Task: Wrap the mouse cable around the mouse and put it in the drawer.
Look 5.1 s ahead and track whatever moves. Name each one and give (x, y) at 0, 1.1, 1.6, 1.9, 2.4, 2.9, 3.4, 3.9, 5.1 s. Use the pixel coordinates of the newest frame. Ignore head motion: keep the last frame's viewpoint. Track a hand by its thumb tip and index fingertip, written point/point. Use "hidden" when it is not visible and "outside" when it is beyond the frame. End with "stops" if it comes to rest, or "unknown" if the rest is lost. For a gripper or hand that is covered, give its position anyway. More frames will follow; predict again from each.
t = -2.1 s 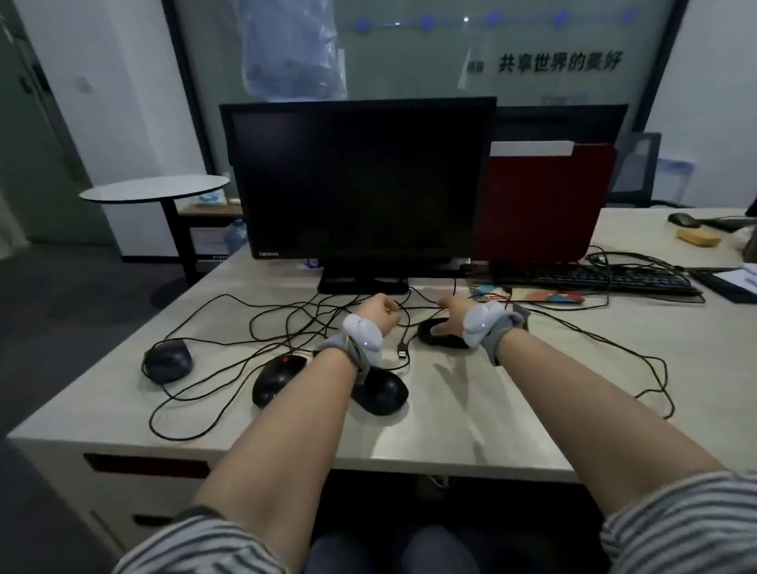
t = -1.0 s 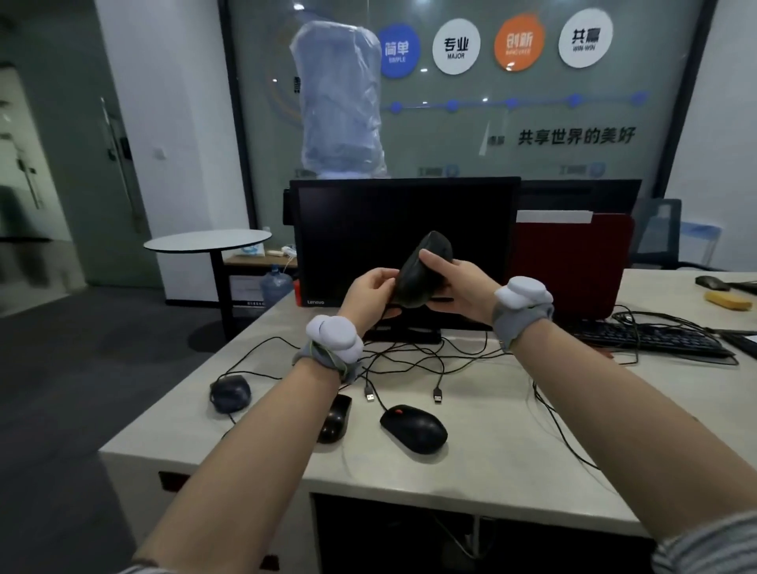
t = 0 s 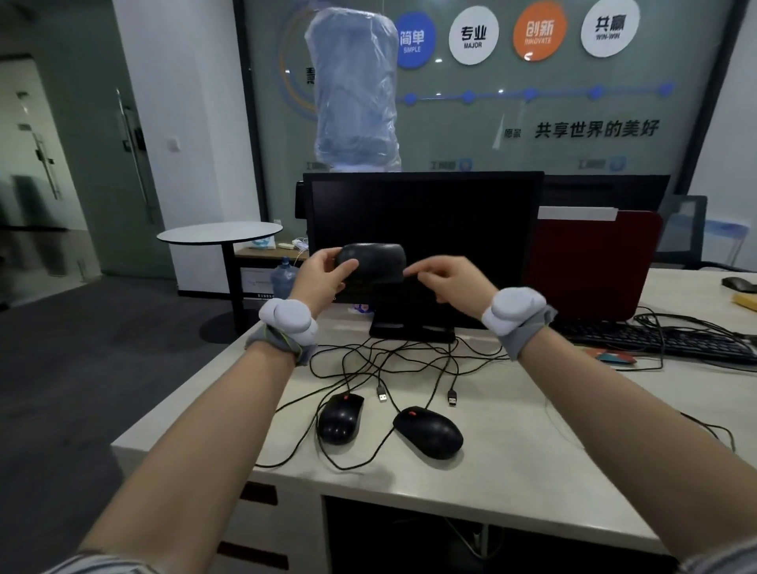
dark grey wired mouse: (371, 263) (386, 278) (439, 274) (417, 245) (387, 280) (393, 296) (414, 265) (385, 264) (416, 230)
left hand: (353, 260)/(345, 250) (376, 272)/(366, 260) (398, 264)/(422, 265) (386, 253)/(400, 255) (375, 273)/(367, 263) (386, 285)/(382, 266) (374, 257)/(398, 263) (357, 261)/(365, 261) (377, 244)/(399, 248)
right hand: (420, 274)/(403, 272) (389, 305)/(388, 313) (437, 251)/(424, 248) (407, 288)/(400, 308) (408, 292)/(406, 297) (413, 285)/(405, 290) (425, 261)/(406, 270) (379, 318)/(381, 324) (409, 317)/(398, 321)

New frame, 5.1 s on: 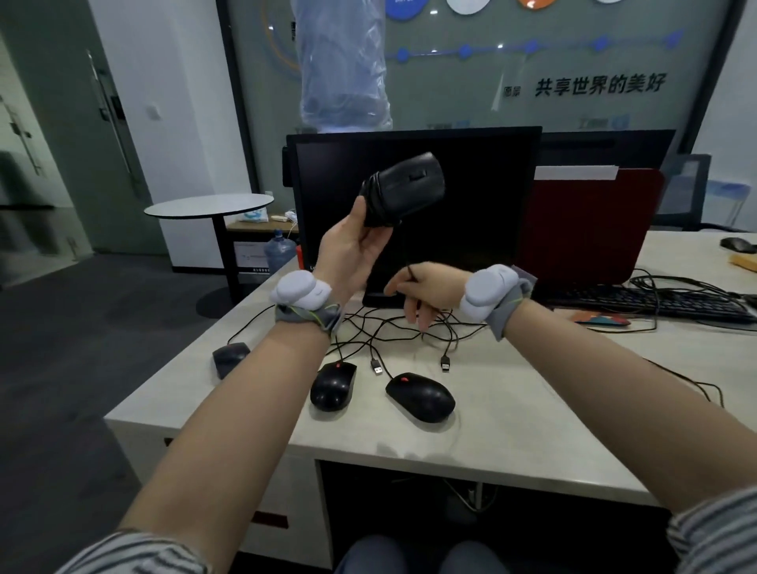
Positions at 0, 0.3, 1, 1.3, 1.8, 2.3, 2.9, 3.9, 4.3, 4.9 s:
dark grey wired mouse: (403, 189) (382, 232) (425, 261) (423, 207) (371, 253) (406, 268) (414, 217) (413, 272) (417, 243) (381, 249)
left hand: (362, 206)/(386, 210) (360, 227)/(355, 229) (386, 247)/(405, 251) (373, 210)/(397, 216) (362, 248)/(348, 245) (378, 254)/(381, 246) (371, 226)/(392, 229) (389, 259)/(390, 247) (374, 235)/(400, 239) (361, 248)/(364, 245)
right hand: (398, 282)/(386, 287) (391, 262)/(384, 261) (428, 224)/(415, 225) (414, 270)/(397, 270) (391, 269)/(377, 270) (423, 220)/(404, 222) (407, 256)/(403, 263) (409, 229)/(412, 234) (429, 229)/(419, 236) (394, 265)/(399, 273)

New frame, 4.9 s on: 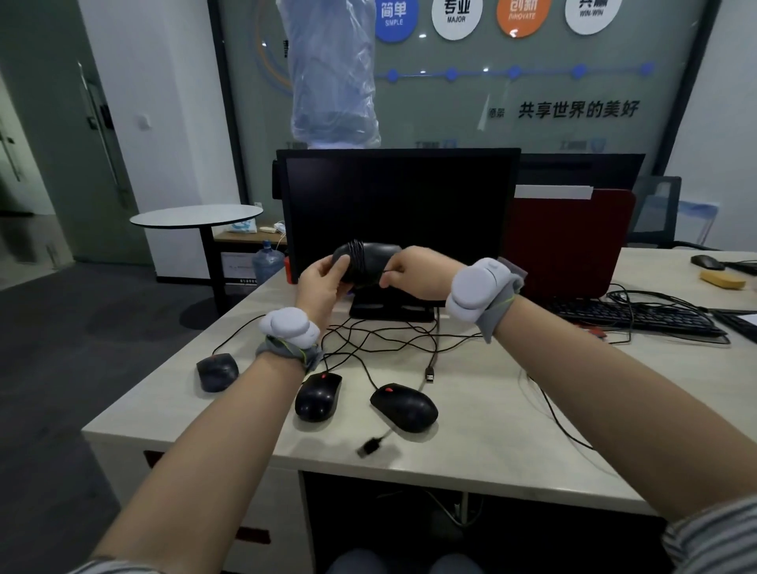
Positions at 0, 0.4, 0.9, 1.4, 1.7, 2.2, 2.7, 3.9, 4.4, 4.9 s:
dark grey wired mouse: (367, 262) (406, 286) (415, 262) (378, 246) (360, 277) (357, 297) (353, 292) (171, 456) (214, 460) (187, 475)
white drawer with red handle: (253, 484) (253, 484) (253, 484) (253, 484) (253, 484) (253, 484) (253, 484) (180, 507) (167, 542) outside
left hand: (347, 260)/(351, 257) (375, 272)/(391, 273) (373, 255)/(398, 257) (347, 247)/(358, 244) (342, 267)/(335, 262) (336, 283)/(346, 291) (329, 280)/(345, 285) (145, 467)/(163, 463) (171, 456)/(187, 459) (186, 495)/(168, 518)
right hand: (379, 277)/(384, 285) (396, 260)/(400, 257) (418, 235)/(408, 234) (388, 283)/(375, 277) (383, 325)/(377, 315) (365, 282)/(363, 271) (352, 294)/(345, 256) (155, 447)/(174, 431) (199, 445)/(217, 437) (164, 460)/(189, 444)

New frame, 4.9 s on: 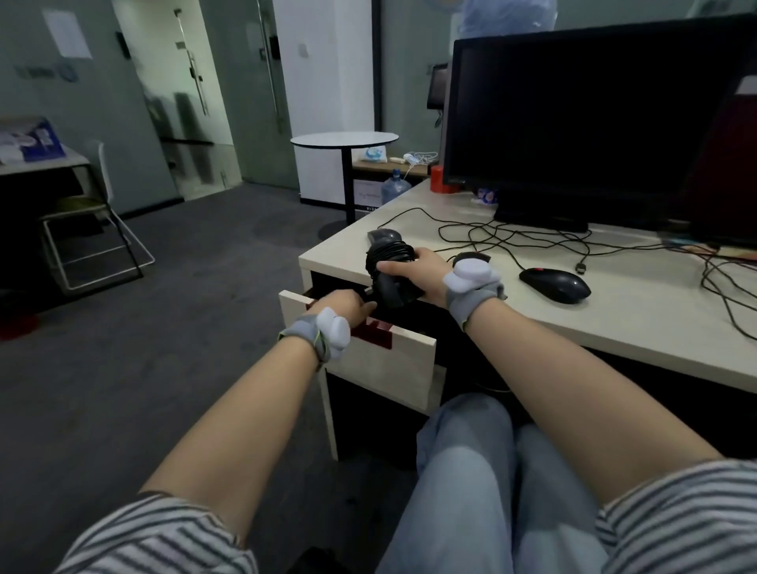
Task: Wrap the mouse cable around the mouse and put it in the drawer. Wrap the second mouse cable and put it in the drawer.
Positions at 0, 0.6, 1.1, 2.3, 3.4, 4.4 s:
dark grey wired mouse: (393, 275) (347, 314) (347, 321) (333, 343) hidden hidden
black wired mouse with red wheel: (471, 259) (471, 259) (471, 259) (471, 259) (486, 222) (566, 95)
white drawer with red handle: (357, 343) (295, 395) (295, 395) (295, 395) hidden hidden
left hand: (374, 307)/(359, 321) (336, 289)/(346, 316) (343, 300)/(343, 313) (333, 277)/(334, 283) (489, 217)/(478, 215) (543, 113)/(545, 116)
right hand: (374, 266)/(385, 265) (336, 309)/(341, 313) (336, 309)/(344, 307) (355, 292)/(363, 313) (492, 215)/(487, 220) (576, 95)/(570, 97)

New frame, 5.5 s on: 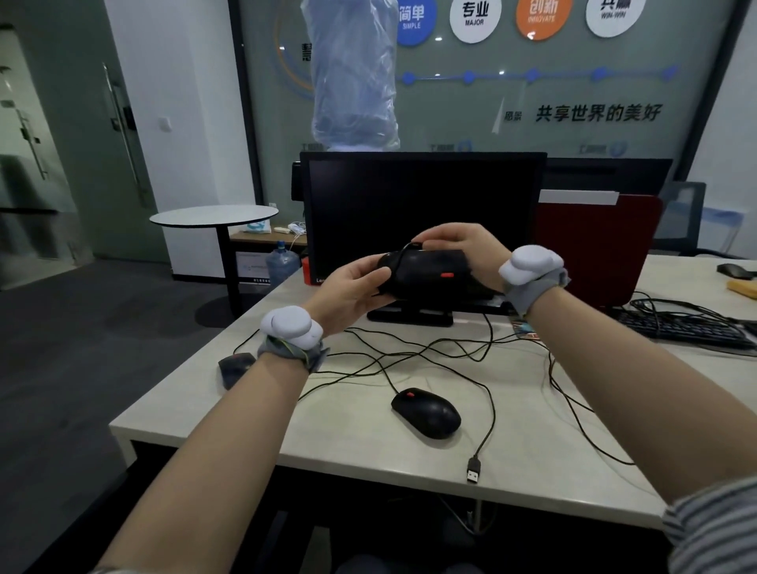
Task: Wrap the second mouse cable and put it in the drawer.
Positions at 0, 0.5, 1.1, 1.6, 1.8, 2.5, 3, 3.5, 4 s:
black wired mouse with red wheel: (426, 273) (388, 254) (394, 287) (414, 284) (405, 281) (395, 273) (362, 271) (389, 292) (399, 273)
left hand: (384, 274)/(401, 260) (362, 262)/(368, 253) (374, 274)/(375, 260) (376, 270)/(399, 267) (367, 267)/(397, 269) (356, 267)/(376, 268) (336, 268)/(340, 264) (366, 280)/(366, 268) (358, 264)/(383, 262)
right hand: (423, 245)/(414, 243) (392, 299)/(379, 304) (386, 257)/(383, 257) (406, 254)/(387, 249) (406, 274)/(401, 284) (379, 314)/(384, 320) (375, 292)/(370, 300) (377, 271)/(374, 263) (396, 247)/(387, 245)

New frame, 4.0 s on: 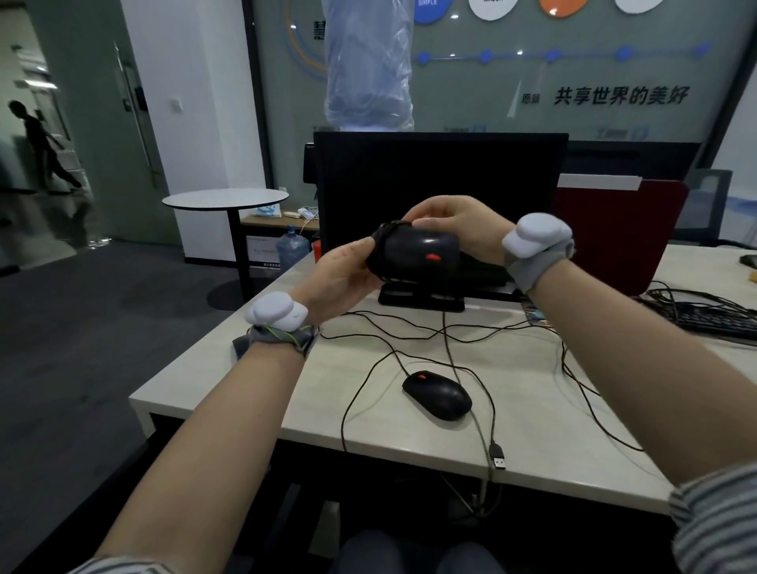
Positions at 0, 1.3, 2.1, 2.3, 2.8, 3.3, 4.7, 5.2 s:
black wired mouse with red wheel: (415, 253) (422, 250) (397, 286) (413, 298) (389, 253) (410, 291) (428, 307) (409, 242)
left hand: (373, 244)/(399, 242) (380, 246)/(407, 244) (372, 274)/(372, 262) (383, 279)/(398, 273) (363, 245)/(373, 242) (382, 271)/(396, 269) (398, 282)/(413, 276) (373, 243)/(390, 240)
right hand: (412, 227)/(404, 224) (433, 240)/(420, 246) (409, 258)/(403, 256) (413, 248)/(413, 247) (394, 313)/(387, 324) (405, 254)/(413, 260) (417, 242)/(411, 248) (411, 296)/(402, 306)

